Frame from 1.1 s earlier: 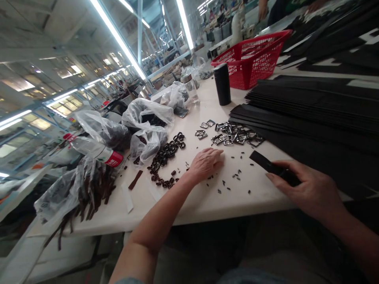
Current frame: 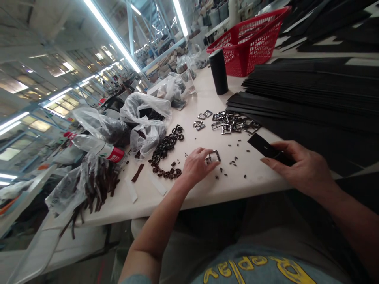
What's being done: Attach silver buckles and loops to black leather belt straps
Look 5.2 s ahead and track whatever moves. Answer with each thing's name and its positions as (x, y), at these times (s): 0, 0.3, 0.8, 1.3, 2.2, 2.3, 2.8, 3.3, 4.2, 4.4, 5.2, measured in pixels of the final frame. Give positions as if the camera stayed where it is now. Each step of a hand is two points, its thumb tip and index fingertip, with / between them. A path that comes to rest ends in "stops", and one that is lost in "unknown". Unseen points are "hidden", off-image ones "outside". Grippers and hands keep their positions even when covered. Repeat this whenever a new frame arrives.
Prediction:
black leather belt strap: (277, 155) (275, 160) (260, 191) (244, 206) (243, 207) (239, 204) (235, 220) (235, 231) (237, 225) (232, 211) (224, 201)
silver buckle: (213, 158) (218, 161) (206, 156) (207, 153) (215, 157) (218, 162) (212, 173) (213, 179) (222, 182) (220, 183) (218, 196)
left hand: (217, 161)/(213, 152) (217, 158)/(215, 156) (203, 159)/(206, 152) (202, 156)/(203, 156) (213, 150)/(213, 149) (214, 155)/(213, 154) (210, 176)/(205, 169) (211, 177)/(203, 177) (211, 187)/(217, 193) (211, 188)/(210, 182) (212, 200)/(213, 189)
right hand: (263, 156)/(267, 147) (263, 160)/(268, 154) (247, 184)/(247, 184) (235, 199)/(232, 201) (228, 189)/(224, 192) (224, 184)/(222, 189) (218, 185)/(216, 191) (217, 190)/(216, 196) (221, 192)/(218, 191) (222, 189)/(217, 185) (218, 200)/(226, 209)

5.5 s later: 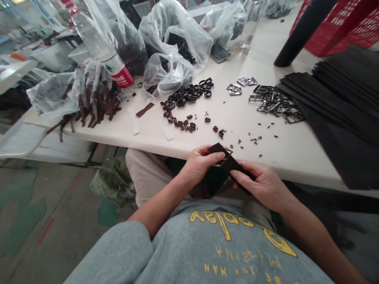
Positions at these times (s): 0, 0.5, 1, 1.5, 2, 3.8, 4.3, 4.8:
black leather belt strap: (236, 169) (231, 172) (227, 173) (228, 176) (230, 169) (223, 177) (241, 192) (261, 165)
silver buckle: (226, 157) (227, 160) (226, 161) (229, 164) (231, 170) (225, 168) (223, 183) (235, 179)
left hand: (227, 154)/(223, 150) (228, 161)/(225, 155) (228, 161)/(225, 158) (230, 165)/(229, 164) (228, 161)/(229, 163) (227, 176)/(223, 172) (224, 193)/(217, 185) (237, 189)/(235, 187)
right hand: (231, 173)/(229, 177) (227, 175)/(224, 175) (224, 177)/(221, 181) (225, 175)/(225, 183) (228, 169)/(227, 176) (226, 181)/(234, 189) (253, 195)/(253, 195) (255, 152)/(251, 148)

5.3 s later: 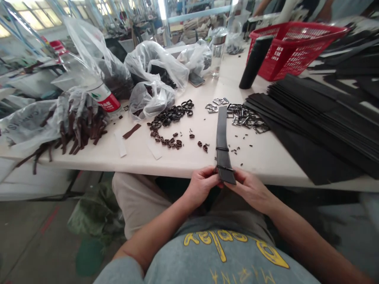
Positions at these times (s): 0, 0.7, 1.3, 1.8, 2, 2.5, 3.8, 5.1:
black leather belt strap: (222, 146) (239, 133) (245, 126) (237, 130) (235, 130) (235, 130) (229, 129) (233, 128)
silver buckle: (225, 170) (234, 160) hidden hidden hidden hidden hidden hidden
black leather loop: hidden hidden hidden hidden (178, 115) (204, 128) (227, 135) (238, 142)
left hand: (227, 175)/(226, 178) (236, 167)/(233, 164) (197, 142)/(198, 144) (177, 121)/(179, 119) (180, 118)/(181, 118) (202, 128)/(208, 126) (230, 136)/(228, 133) (240, 145)/(236, 141)
right hand: (223, 179)/(216, 177) (234, 149)/(226, 150) (242, 143)/(235, 145) (238, 146)/(233, 151) (236, 146)/(231, 154) (234, 146)/(230, 153) (227, 146)/(224, 149) (236, 144)/(229, 149)

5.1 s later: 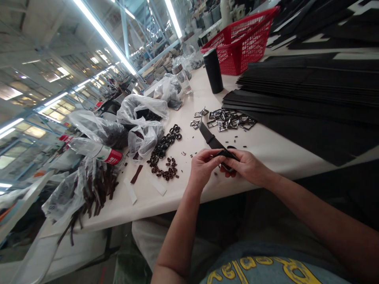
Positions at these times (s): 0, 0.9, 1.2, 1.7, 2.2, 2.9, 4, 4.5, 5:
black leather belt strap: (213, 142) (215, 141) (216, 139) (214, 144) (204, 148) (210, 152) (350, 25) hidden hidden
left hand: (226, 156)/(223, 152) (223, 161)/(227, 160) (225, 158)/(223, 166) (201, 141)/(208, 140) (214, 152)/(218, 149) (233, 163)/(229, 154) (210, 174)/(214, 166) (212, 177)/(219, 173) (215, 178)/(221, 174)
right hand: (219, 158)/(220, 161) (222, 162)/(223, 164) (224, 157)/(225, 162) (224, 159)/(224, 164) (218, 160)/(220, 164) (246, 150)/(224, 167) outside/(375, 48) (267, 124)/(275, 121) (263, 114)/(259, 117)

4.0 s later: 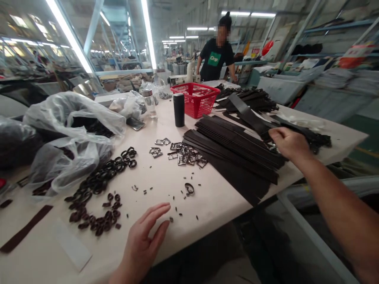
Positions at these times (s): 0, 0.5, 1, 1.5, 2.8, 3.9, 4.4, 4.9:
black leather belt strap: hidden (232, 171) (231, 173) (207, 170) (190, 251) (195, 251) (215, 220) (228, 207)
left hand: (164, 220)/(170, 209) (166, 225)/(174, 219) (168, 225)/(176, 219) (169, 225)/(175, 220) (181, 256)/(179, 228) (185, 255)/(183, 232) (204, 260)/(206, 264) (189, 192)/(189, 190)
right hand: (267, 129)/(261, 136) (213, 165)/(218, 163) (211, 156)/(208, 156) (191, 154)/(185, 154) (185, 257)/(179, 235) (192, 246)/(193, 254) (210, 219)/(209, 224) (218, 208)/(219, 212)

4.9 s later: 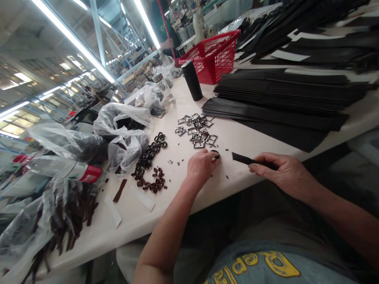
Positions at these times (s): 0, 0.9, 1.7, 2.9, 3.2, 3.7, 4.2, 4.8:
black leather loop: (216, 155) (209, 181) (216, 187) hidden hidden hidden hidden hidden
black leather belt strap: (259, 163) (234, 183) (239, 193) (228, 198) (244, 174) (239, 168) (247, 180) (225, 213)
silver buckle: hidden hidden hidden hidden hidden (200, 169) (199, 190) (195, 180)
left hand: (218, 159)/(218, 157) (215, 188)/(209, 190) (219, 197)/(216, 182) (203, 181)/(219, 172) (202, 154)/(205, 150) (205, 185)/(206, 173) (194, 195)/(198, 190) (188, 181)/(184, 176)
right hand: (247, 165)/(251, 170) (227, 185)/(229, 188) (231, 191)/(230, 194) unknown

